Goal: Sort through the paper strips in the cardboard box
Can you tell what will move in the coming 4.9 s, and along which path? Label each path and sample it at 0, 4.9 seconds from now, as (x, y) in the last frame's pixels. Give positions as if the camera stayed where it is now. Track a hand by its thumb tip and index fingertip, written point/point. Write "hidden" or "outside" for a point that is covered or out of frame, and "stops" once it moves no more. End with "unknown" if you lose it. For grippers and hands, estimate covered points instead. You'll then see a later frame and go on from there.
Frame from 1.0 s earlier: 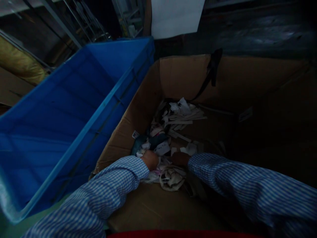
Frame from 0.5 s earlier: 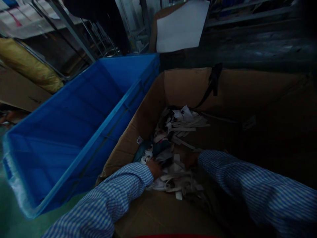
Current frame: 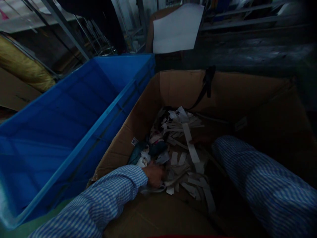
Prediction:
bunch of white paper strips: (179, 165) (166, 150)
left hand: (156, 187)/(163, 184) (155, 143)/(153, 142)
right hand: (189, 142)/(189, 144) (181, 163)/(180, 160)

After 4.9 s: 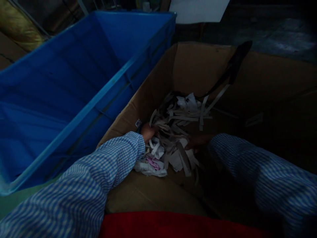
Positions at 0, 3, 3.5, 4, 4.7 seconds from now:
bunch of white paper strips: (170, 136) (171, 132) (174, 134) (167, 132) (164, 133)
left hand: (160, 128)/(157, 127) (181, 140)/(179, 133) (164, 131)/(162, 132) (154, 118)/(153, 125) (160, 124)/(159, 130)

